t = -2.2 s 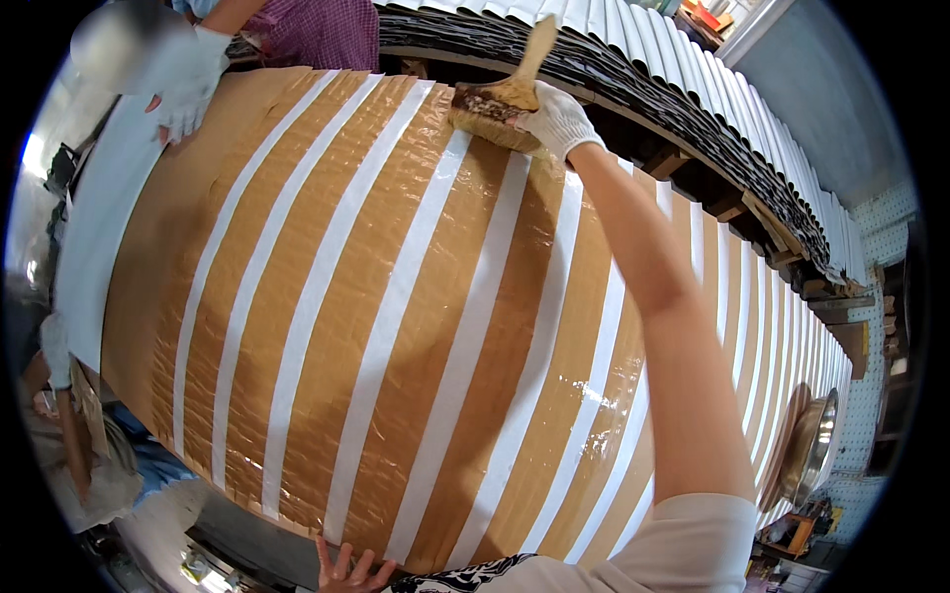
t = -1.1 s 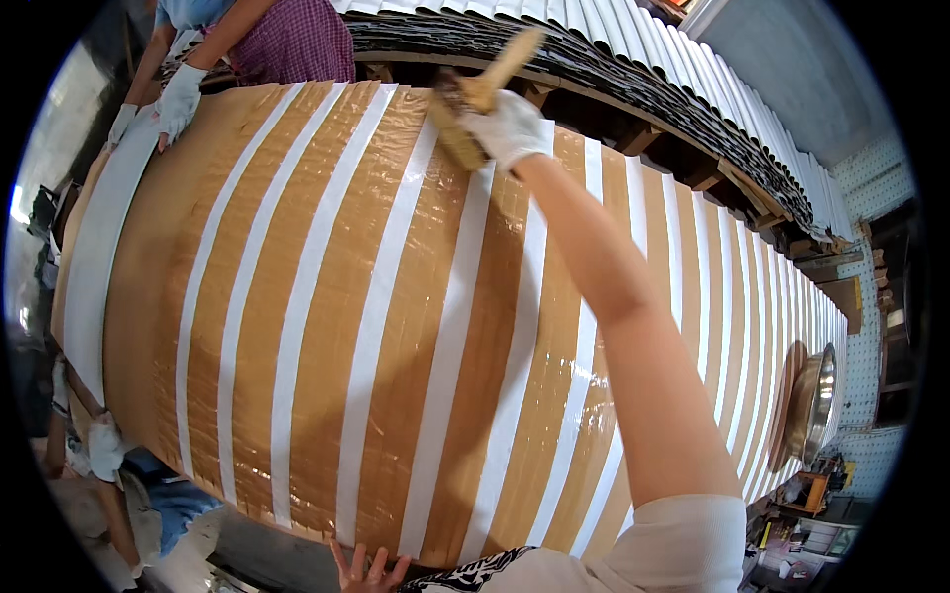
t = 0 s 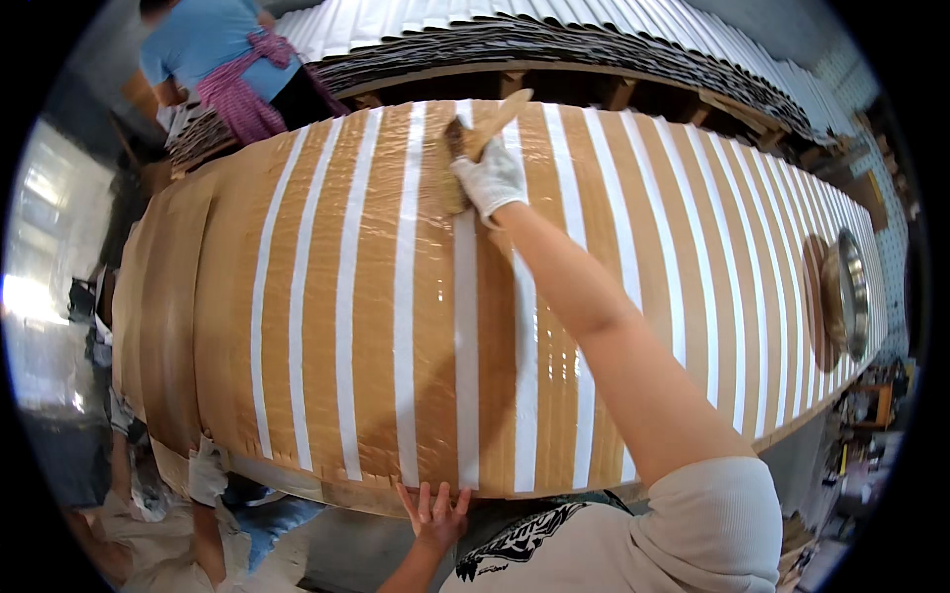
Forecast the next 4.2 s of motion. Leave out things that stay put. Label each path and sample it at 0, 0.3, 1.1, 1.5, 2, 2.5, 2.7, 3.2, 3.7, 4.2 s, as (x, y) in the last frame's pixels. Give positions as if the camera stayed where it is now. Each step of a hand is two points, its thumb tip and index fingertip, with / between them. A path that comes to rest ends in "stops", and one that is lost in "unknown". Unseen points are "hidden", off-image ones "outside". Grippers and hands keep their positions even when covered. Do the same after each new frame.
wide wooden-handled brush: (468, 148) (676, 196) (760, 266) (692, 381) (714, 405) (479, 206) (371, 178) (636, 296) (638, 276) (389, 335)
left hand: (460, 507)/(467, 491) (451, 504)/(460, 485) (436, 501)/(451, 474) (440, 507)/(452, 470) (475, 518)/(483, 491) (429, 488)/(385, 471) (432, 493)/(388, 475) (413, 489)/(373, 469) (421, 487)/(378, 469) (423, 491)/(381, 471)
right hand: (464, 162)/(482, 148) (666, 197)/(683, 191) (748, 274)/(760, 262) (713, 375)/(709, 366) (721, 405)/(712, 394) (487, 215)/(471, 199) (398, 178)/(389, 170) (637, 295)/(635, 279) (634, 283)/(615, 284) (401, 329)/(381, 328)

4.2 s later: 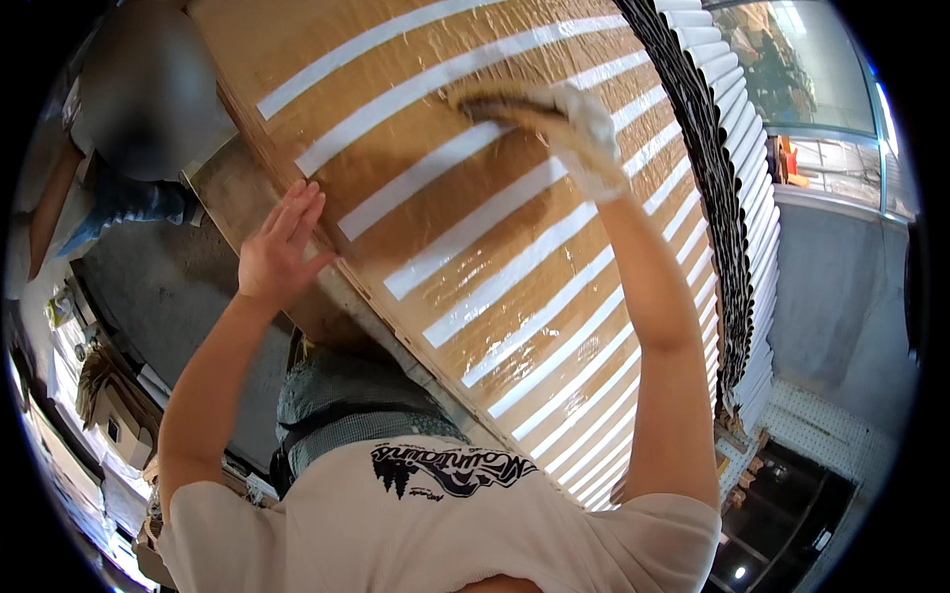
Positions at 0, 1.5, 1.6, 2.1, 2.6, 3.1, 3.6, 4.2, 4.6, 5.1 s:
wide wooden-handled brush: (520, 111) (545, 364) (561, 397) (481, 251) (482, 341) (511, 402) (588, 339) outside (411, 7) (418, 162)
left hand: (326, 254)/(323, 194) (298, 214)/(318, 166) (301, 214)/(318, 167) (332, 261)/(353, 223) (334, 270)/(358, 236) (371, 321)/(417, 313) (378, 323)/(417, 317) (402, 330)/(427, 329) (402, 335)/(424, 330) (397, 326)/(423, 323)
right hand: (535, 120)/(524, 101) (550, 367)/(554, 349) (568, 399)/(569, 383) (474, 300)/(489, 281) (492, 367)/(498, 346) (515, 414)/(524, 397) (583, 347)/(586, 334) outside (419, 29)/(424, 1) (414, 161)/(400, 141)

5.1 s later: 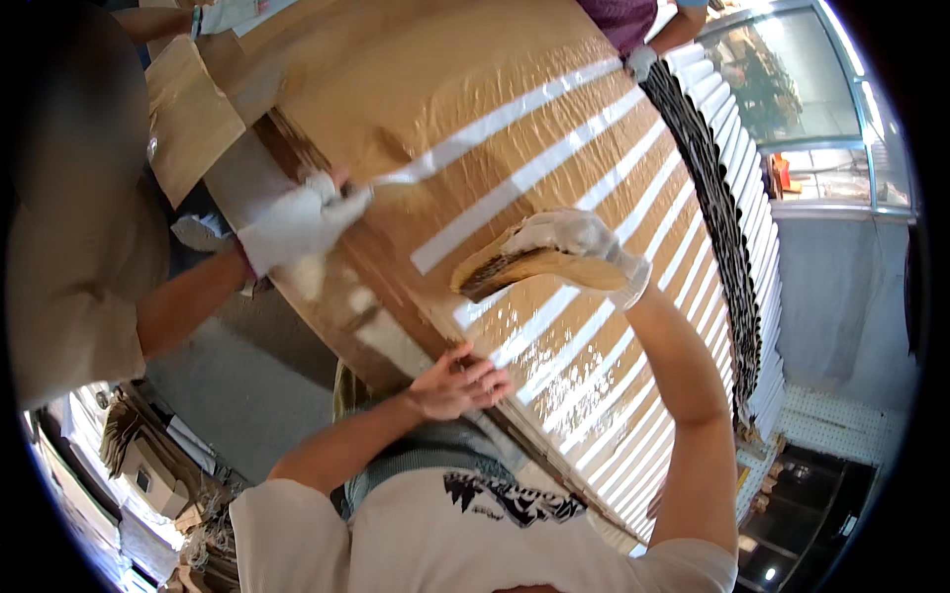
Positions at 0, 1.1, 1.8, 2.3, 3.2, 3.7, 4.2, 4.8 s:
wide wooden-handled brush: (527, 267) (630, 436) (584, 129) (678, 371) (659, 183) (717, 297) (664, 143) (692, 214)
left hand: (481, 389)/(507, 386) (428, 323)/(452, 302) (415, 324)/(435, 311) (406, 318)/(427, 299) (391, 330)/(413, 311) (396, 325)/(420, 302) (378, 339)/(386, 307) (380, 327)/(413, 297)
right hand: (524, 266)/(509, 248) (633, 441)/(633, 428) (594, 129)/(595, 143) (688, 365)/(687, 369) (665, 184)/(656, 187) (719, 280)/(717, 285) (675, 147)/(666, 152) (696, 222)/(684, 223)

